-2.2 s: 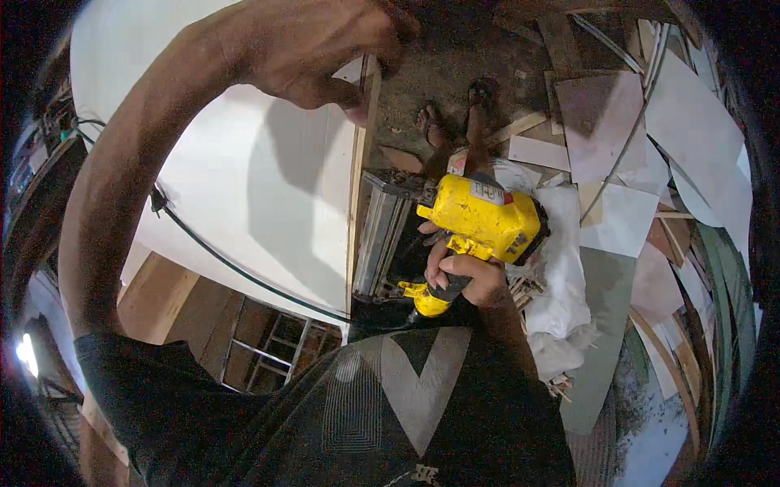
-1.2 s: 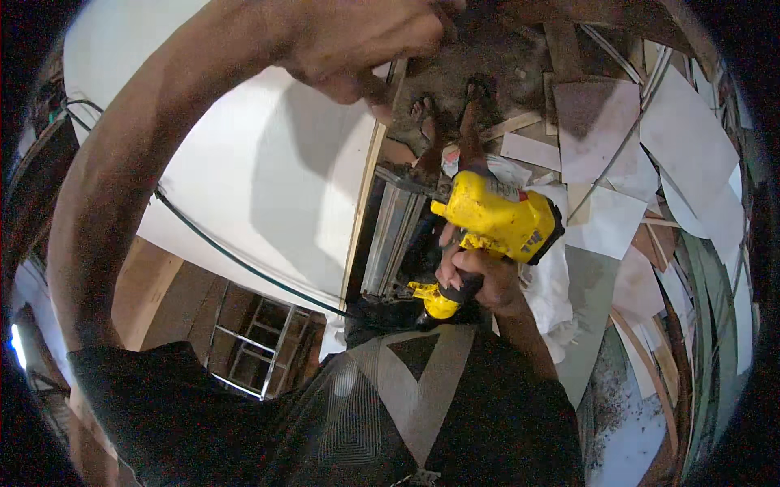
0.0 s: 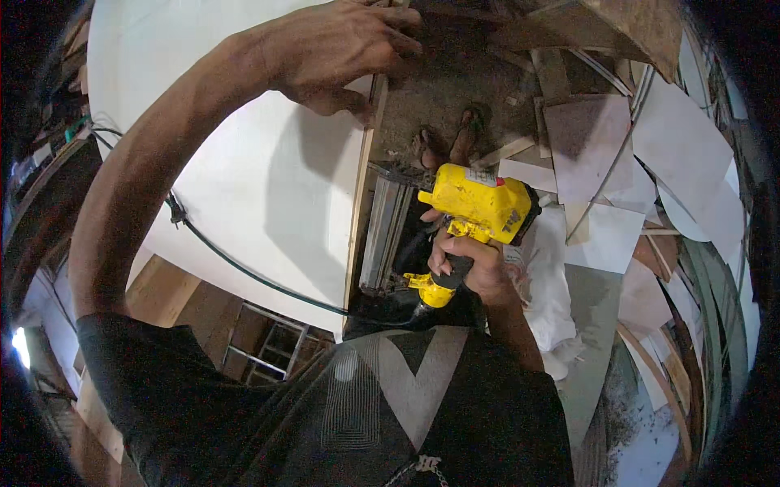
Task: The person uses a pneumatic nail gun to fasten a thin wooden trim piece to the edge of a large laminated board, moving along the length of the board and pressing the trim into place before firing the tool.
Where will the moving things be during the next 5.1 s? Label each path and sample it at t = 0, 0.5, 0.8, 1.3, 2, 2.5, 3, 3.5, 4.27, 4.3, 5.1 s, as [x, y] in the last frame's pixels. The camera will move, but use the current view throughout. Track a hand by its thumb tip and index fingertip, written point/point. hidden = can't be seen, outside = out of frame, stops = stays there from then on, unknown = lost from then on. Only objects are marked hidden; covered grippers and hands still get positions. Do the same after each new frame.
yellow pneumatic nail gun: [453, 222] [453, 221] [451, 220] [456, 220] [460, 183] [464, 180] [464, 178] [463, 186] [457, 178] [459, 176] [466, 149]
thin wooden trim strip: [363, 164] [363, 164] [358, 164] [362, 160] [367, 136] [362, 110] [361, 110] [362, 111] [357, 109] [366, 109] [362, 54]
left hand: [373, 117]/[400, 85] [374, 114]/[387, 76] [375, 114]/[384, 82] [369, 120]/[375, 79] [366, 61]/[410, 19] [376, 63]/[389, 24] [381, 63]/[385, 28] [379, 62]/[388, 29] [367, 55]/[406, 19] [368, 48]/[411, 13] [351, 22]/[380, 3]
right hand: [448, 242]/[428, 215] [447, 240]/[427, 215] [443, 240]/[424, 216] [443, 239]/[427, 218] [459, 198]/[434, 174] [458, 203]/[433, 179] [458, 201]/[435, 179] [453, 207]/[436, 183] [455, 198]/[435, 181] [457, 194]/[436, 175] [461, 172]/[433, 152]

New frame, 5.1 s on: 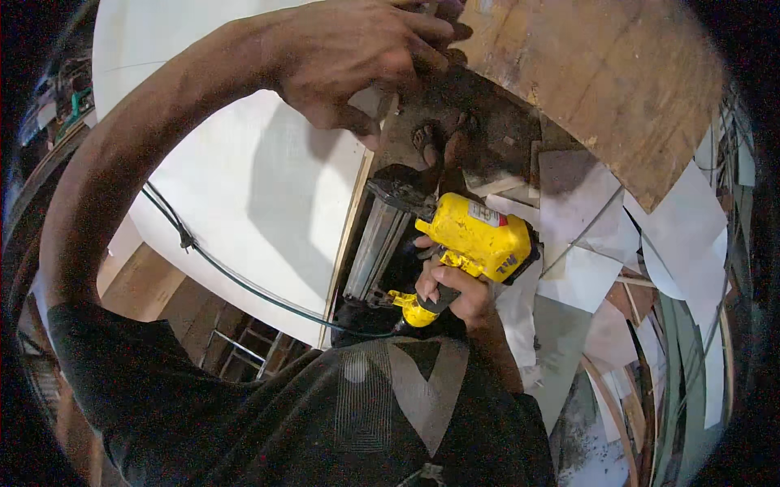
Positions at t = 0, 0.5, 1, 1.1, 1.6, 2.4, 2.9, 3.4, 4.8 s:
yellow pneumatic nail gun: [446, 243] [452, 249] [455, 252] [452, 246] [453, 215] [456, 222] [454, 225] [461, 216] [470, 188]
thin wooden trim strip: [363, 177] [360, 179] [354, 190] [352, 189] [361, 149] [366, 139] [362, 141] [366, 140] [377, 105]
left hand: [356, 137]/[388, 108] [372, 133]/[386, 95] [377, 145]/[386, 104] [373, 130]/[395, 90] [379, 74]/[456, 56] [385, 87]/[461, 62] [386, 86]/[450, 58] [370, 75]/[443, 48] [400, 35]/[462, 17]
right hand: [436, 269]/[418, 238] [438, 273]/[422, 246] [439, 280]/[429, 256] [439, 271]/[430, 244] [443, 239]/[424, 206] [443, 246]/[426, 219] [445, 248]/[429, 223] [449, 237]/[431, 210] [461, 213]/[441, 183]

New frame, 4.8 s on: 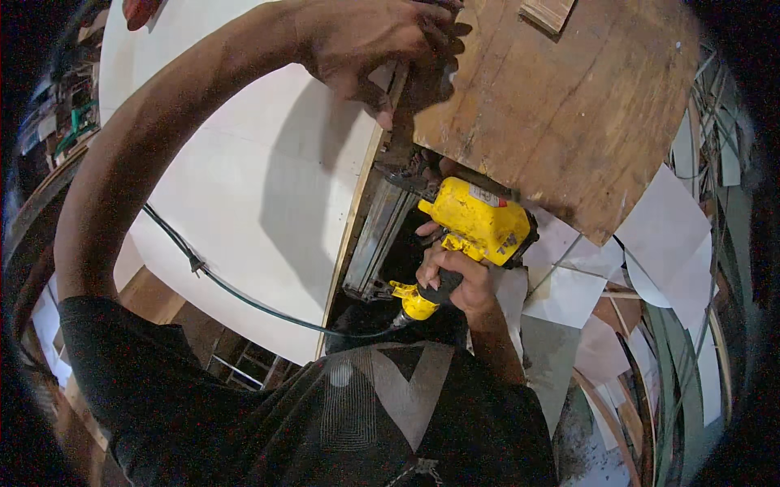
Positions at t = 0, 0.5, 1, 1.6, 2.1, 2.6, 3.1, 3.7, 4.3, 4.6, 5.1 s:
yellow pneumatic nail gun: [446, 231] [446, 211] [456, 196] [462, 202] [464, 183] [468, 174] [472, 179] [471, 179] [471, 157] [482, 139] [483, 147]
thin wooden trim strip: [367, 170] [367, 151] [365, 146] [373, 149] [368, 131] [372, 129] [380, 128] [378, 129] [372, 106] [374, 102] [379, 104]
left hand: [385, 108]/[438, 88] [372, 100]/[441, 75] [385, 76]/[466, 51] [398, 84]/[473, 46] [401, 40]/[470, 12] [407, 47]/[470, 22] [408, 51]/[465, 21] [404, 53]/[470, 19] [399, 36]/[463, 10] [397, 10]/outside [396, 18]/outside
right hand: [438, 254]/[422, 227] [444, 232]/[426, 207] [454, 216]/[434, 192] [460, 225]/[441, 206] [463, 203]/[440, 176] [467, 200]/[442, 178] [471, 204]/[445, 186] [469, 205]/[445, 184] [471, 181]/[446, 156] [482, 156]/[456, 131] [484, 169]/[464, 162]

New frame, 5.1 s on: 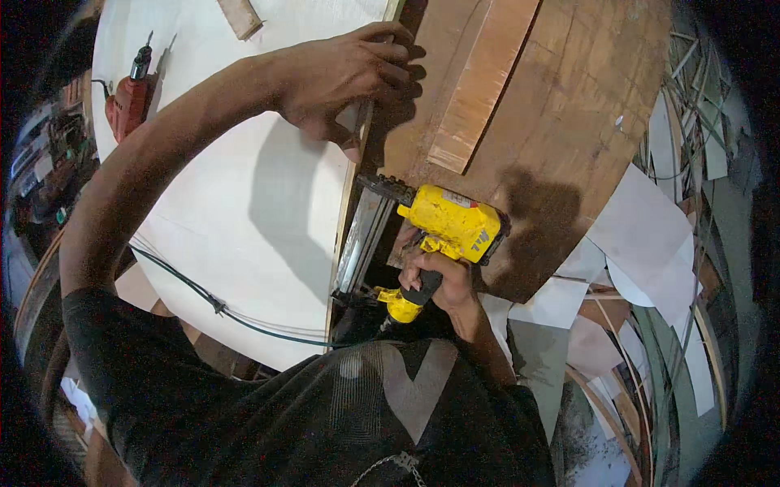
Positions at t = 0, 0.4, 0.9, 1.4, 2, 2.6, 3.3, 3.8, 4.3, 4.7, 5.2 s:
yellow pneumatic nail gun: [420, 234] [418, 235] [418, 234] [427, 223] [429, 226] [433, 223] [516, 174] [557, 174] [527, 250] [493, 272] [495, 287]
thin wooden trim strip: [349, 183] [346, 187] [344, 189] [354, 166] [357, 176] [361, 168] [326, 271] [360, 209] [422, 176] [382, 161] [382, 161]
left hand: [344, 144]/[402, 102] [346, 140]/[418, 101] [343, 138]/[411, 103] [348, 94]/[429, 60] [351, 112]/[410, 73] [343, 104]/[421, 69] [354, 365]/[356, 359] [330, 357]/[329, 350] [331, 357]/[328, 352] [301, 375]/[293, 376] [466, 152]/[495, 124]
right hand: [420, 253]/[407, 247] [419, 257]/[411, 264] [418, 254]/[404, 240] [426, 241]/[407, 215] [428, 247]/[416, 249] [432, 233]/[421, 224] [525, 180]/[516, 169] [544, 189]/[537, 168] [532, 260]/[532, 229] [495, 274]/[485, 249] [495, 298]/[486, 287]

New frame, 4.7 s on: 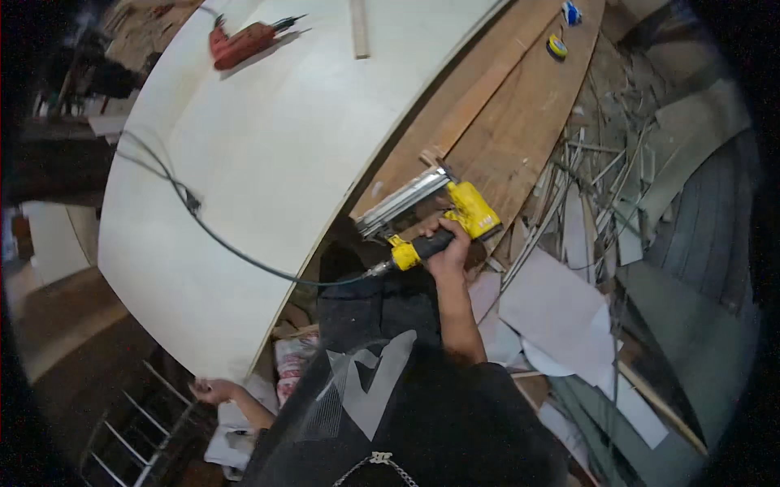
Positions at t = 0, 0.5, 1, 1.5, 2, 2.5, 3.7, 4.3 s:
yellow pneumatic nail gun: [442, 219] [444, 230] [454, 230] [445, 236] [444, 239] [447, 234] [444, 242] [454, 223]
thin wooden trim strip: [345, 203] [345, 203] [347, 228] [332, 256] [330, 257] [330, 250] [327, 258] [341, 240]
left hand: [206, 365]/[197, 365] [439, 126]/[455, 117] [423, 152]/[454, 145] [431, 157]/[452, 150] [414, 154]/[442, 144] [439, 159]/[452, 151] [433, 164]/[453, 155] [433, 150]/[462, 140]
right hand: [445, 216]/[438, 202] [444, 235]/[437, 232] [456, 235]/[439, 223] [450, 246]/[429, 235] [446, 248]/[426, 239] [451, 245]/[430, 232] [446, 254]/[430, 246] [458, 232]/[439, 221]

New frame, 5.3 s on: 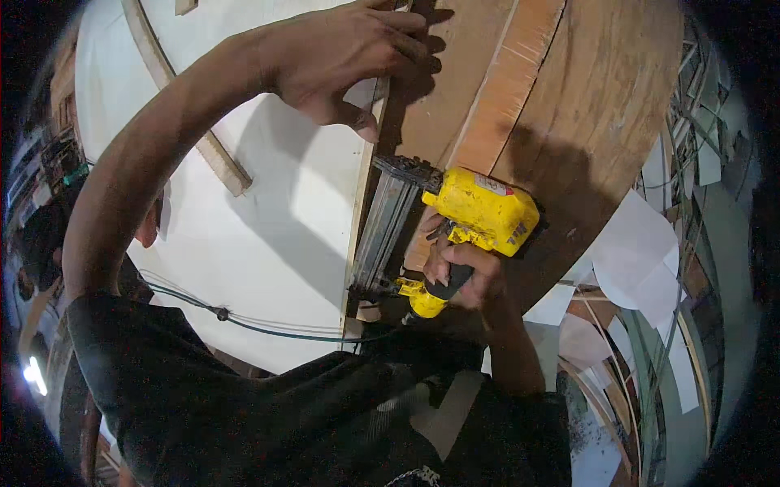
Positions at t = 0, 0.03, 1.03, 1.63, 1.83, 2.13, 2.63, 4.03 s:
yellow pneumatic nail gun: [448, 223] [448, 222] [464, 201] [465, 202] [468, 201] [469, 198] [486, 173] [479, 193]
thin wooden trim strip: [364, 173] [364, 173] [375, 148] [373, 147] [374, 149] [372, 148] [390, 123] [382, 128]
left hand: [381, 133]/[429, 89] [380, 132]/[429, 90] [389, 97]/[443, 33] [389, 93]/[439, 33] [391, 96]/[441, 38] [388, 83]/[442, 36] [397, 57]/[459, 18] [431, 84]/[438, 25]
right hand: [450, 249]/[429, 227] [450, 249]/[429, 228] [466, 224]/[440, 198] [469, 243]/[440, 222] [470, 226]/[443, 206] [470, 225]/[451, 205] [494, 195]/[464, 170] [484, 224]/[456, 198]

